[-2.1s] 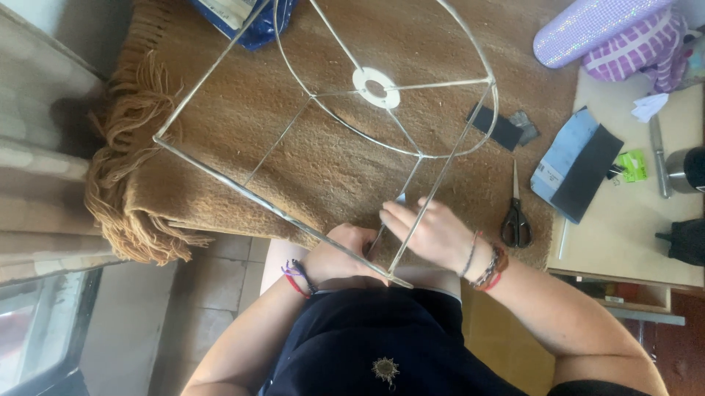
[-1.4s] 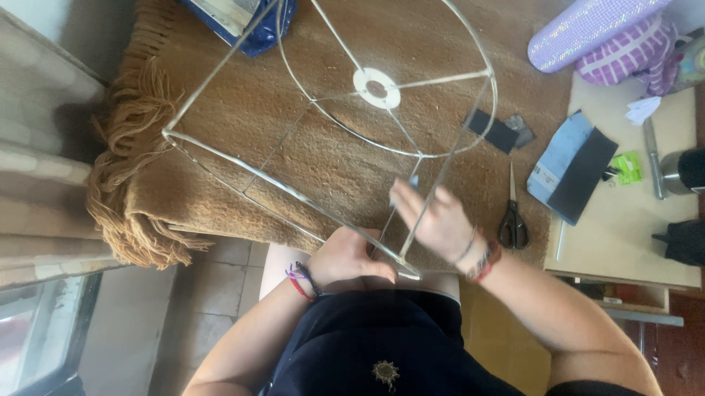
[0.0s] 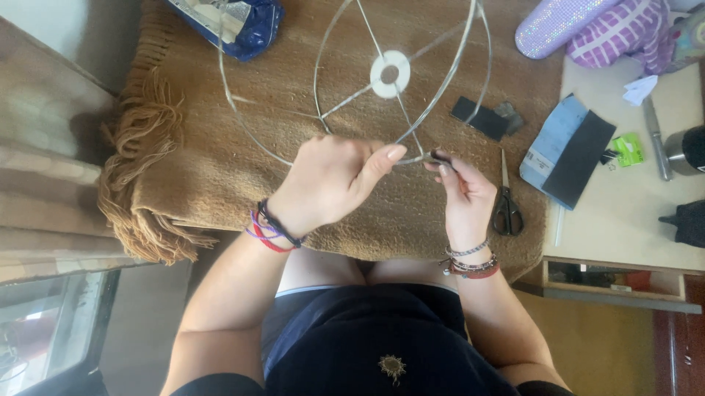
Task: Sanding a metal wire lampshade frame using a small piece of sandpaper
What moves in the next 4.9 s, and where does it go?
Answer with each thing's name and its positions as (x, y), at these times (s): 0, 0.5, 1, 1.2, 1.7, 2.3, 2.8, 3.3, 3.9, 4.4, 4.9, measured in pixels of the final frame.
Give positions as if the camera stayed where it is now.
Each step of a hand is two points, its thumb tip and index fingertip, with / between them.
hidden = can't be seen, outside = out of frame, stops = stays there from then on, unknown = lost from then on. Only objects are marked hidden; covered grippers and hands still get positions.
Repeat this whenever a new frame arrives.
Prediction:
metal wire lampshade frame: (363, 66) (416, 87) (407, 94) (404, 89) (408, 87) (394, 83) (337, 102) (339, 99) (338, 91) (325, 92) (327, 103)
small folded blue-backed sandpaper piece: (438, 161) (413, 180) (402, 172) (402, 170) (396, 171) (404, 177) (411, 176) (409, 178) (406, 177) (430, 165) (402, 173)
left hand: (398, 141)/(368, 186) (399, 170)/(386, 147) (390, 164)/(365, 150) (389, 164)/(364, 150) (391, 161)/(366, 150) (400, 167)/(369, 155) (386, 178)/(398, 166) (383, 174)/(404, 167) (385, 168)/(403, 162) (346, 142)/(358, 137) (360, 157)/(369, 150)
right hand: (440, 167)/(434, 154) (420, 185)/(415, 182) (407, 177)/(406, 191) (410, 175)/(405, 167) (407, 175)/(402, 175) (411, 180)/(405, 180) (413, 187)/(409, 177) (415, 181)/(405, 180) (415, 186)/(404, 180) (437, 173)/(425, 167) (394, 178)/(404, 151)

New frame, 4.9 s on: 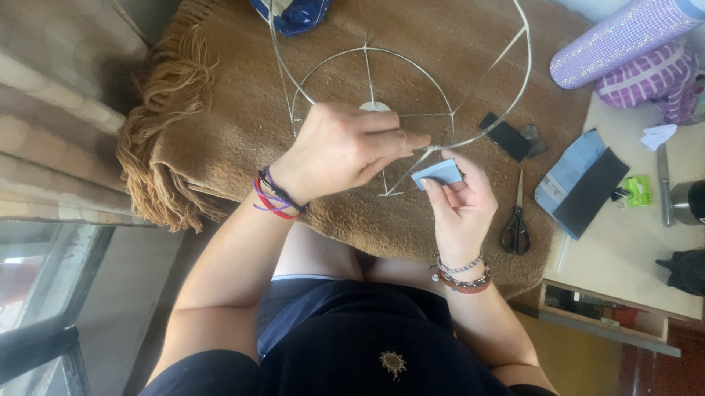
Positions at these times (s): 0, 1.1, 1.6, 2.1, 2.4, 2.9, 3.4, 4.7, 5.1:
metal wire lampshade frame: (391, 88) (388, 95) (389, 92) (393, 91) (394, 91) (397, 92) (400, 89) (467, 112) (451, 101)
small folded blue-backed sandpaper piece: (436, 174) (422, 191) (423, 191) (413, 193) (412, 192) (416, 192) (415, 191) (487, 171) (445, 151)
left hand: (414, 148)/(421, 144) (399, 172)/(422, 176) (399, 174)/(419, 179) (398, 173)/(420, 177) (396, 175)/(420, 180) (395, 176)/(421, 182) (403, 170)/(429, 164) (403, 196)/(429, 200) (401, 194)/(426, 199)
right hand: (426, 178)/(443, 153) (416, 181)/(419, 212) (417, 175)/(420, 216) (407, 180)/(417, 218) (406, 183)/(415, 215) (408, 182)/(405, 205) (410, 183)/(412, 218) (506, 168)/(484, 159) (461, 151)/(444, 128)

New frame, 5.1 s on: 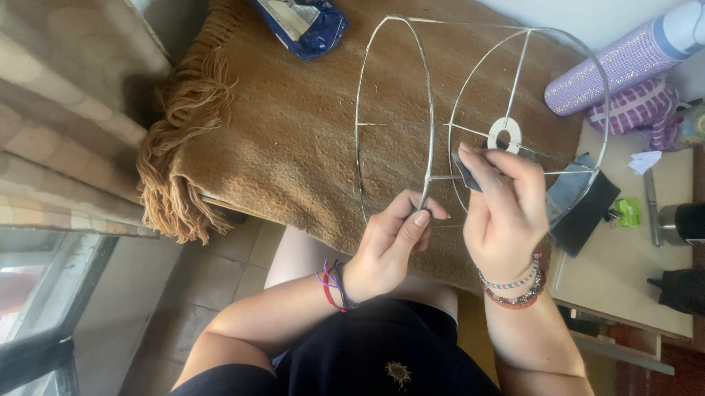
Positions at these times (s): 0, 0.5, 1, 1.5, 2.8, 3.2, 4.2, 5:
metal wire lampshade frame: (468, 126) (470, 119) (470, 119) (469, 114) (489, 124) (499, 122) (498, 113) (490, 107)
small folded blue-backed sandpaper piece: (466, 172) (457, 167) (432, 163) (444, 161) (467, 205) (449, 196) hidden (430, 201)
left hand: (419, 210)/(443, 215) (420, 215)/(435, 217) (422, 220)/(427, 219) (428, 222)/(430, 216) (438, 99)/(465, 113) (449, 132)/(465, 164) (455, 124)/(466, 158) (458, 47)/(445, 103)
right hand: (481, 172)/(465, 151) (468, 174)/(454, 157) (448, 175)/(428, 153) (455, 170)/(443, 148) (480, 201)/(466, 191) (461, 202)/(453, 192) (433, 196)/(431, 203) (442, 209)/(430, 199)

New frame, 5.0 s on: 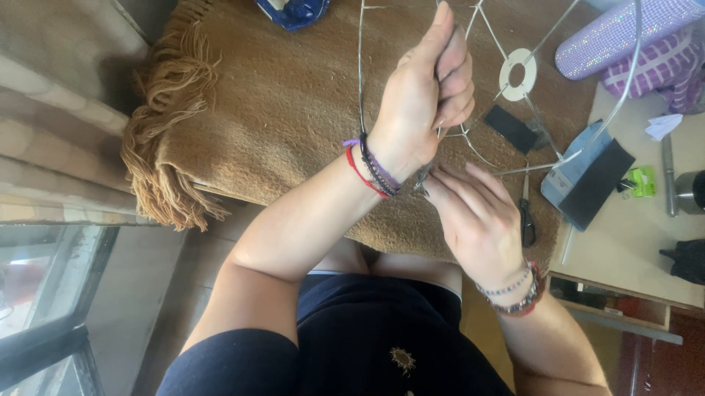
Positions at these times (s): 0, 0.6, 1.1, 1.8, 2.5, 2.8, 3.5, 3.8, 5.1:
metal wire lampshade frame: (485, 77) (486, 78) (491, 74) (493, 72) (493, 76) (500, 85) (495, 77) (496, 72) (480, 81)
small folded blue-backed sandpaper piece: (423, 183) (421, 178) (422, 176) (420, 183) (505, 202) (431, 180) (433, 176) (427, 174) (496, 197)
left hand: (446, 7)/(435, 74) (442, 1)/(431, 70) outside/(433, 67) (446, 5)/(432, 73) (437, 11)/(441, 63) (449, 46)/(472, 67) (436, 5)/(452, 39) (435, 2)/(450, 39) (457, 15)/(488, 12)
right hand: (436, 190)/(424, 180) (432, 193)/(421, 185) (429, 191)/(422, 183) (434, 195)/(422, 185) (524, 210)/(507, 197) (442, 186)/(442, 178) (437, 186)/(439, 151) (431, 185)/(427, 148) (502, 198)/(503, 182)

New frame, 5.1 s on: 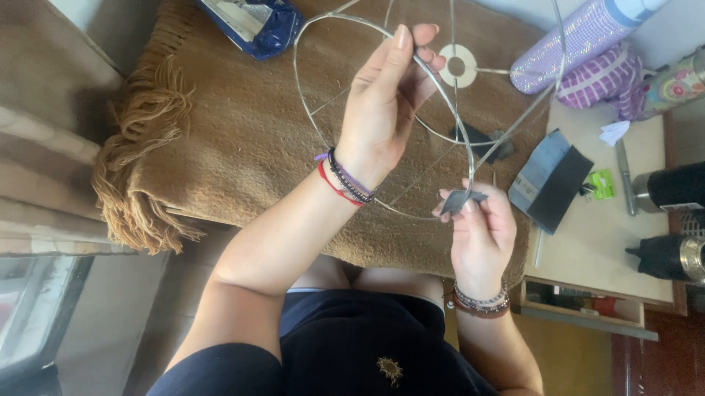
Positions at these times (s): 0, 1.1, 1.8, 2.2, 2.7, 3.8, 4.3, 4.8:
metal wire lampshade frame: (430, 93) (418, 98) (387, 98) (374, 95) (417, 98) (377, 122) (385, 124) (396, 123)
small folded blue-backed sandpaper piece: (460, 201) (519, 190) (452, 198) (509, 205) (497, 152) (435, 198) (414, 213) (419, 214)
left hand: (402, 36)/(430, 32) (393, 41)/(415, 59) (404, 215)/(395, 183) (410, 191)/(389, 218) (427, 200)/(390, 205) (393, 229)/(368, 224) (401, 227)/(391, 222) (407, 226)/(395, 221)
right hand: (467, 202)/(466, 186) (523, 200)/(530, 187) (461, 206)/(459, 189) (527, 215)/(526, 200) (526, 161)/(512, 144) (444, 210)/(431, 201) (420, 218)/(410, 214) (423, 219)/(416, 216)

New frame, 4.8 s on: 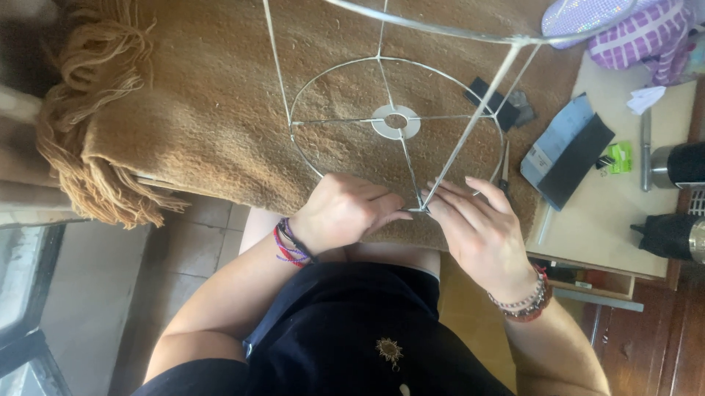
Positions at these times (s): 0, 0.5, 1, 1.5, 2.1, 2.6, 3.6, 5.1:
metal wire lampshade frame: (408, 88) (409, 81) (402, 76) (399, 71) (404, 72) (408, 88) (435, 93) (437, 87)
small folded blue-backed sandpaper piece: (426, 199) (432, 197) (458, 190) (466, 178) (466, 181) (432, 208) (444, 225) (445, 208)
left hand: (412, 214)/(398, 206) (415, 215)/(400, 207) (414, 215)/(401, 208) (427, 215)/(409, 212) (433, 217)/(416, 211) (417, 226)/(403, 217) (424, 233)/(405, 224) (428, 227)/(408, 220)
right hand: (430, 206)/(422, 202) (440, 204)/(428, 194) (469, 211)/(458, 202) (471, 198)/(458, 193) (476, 194)/(464, 187) (444, 226)/(428, 213) (453, 228)/(439, 223) (455, 221)/(441, 208)

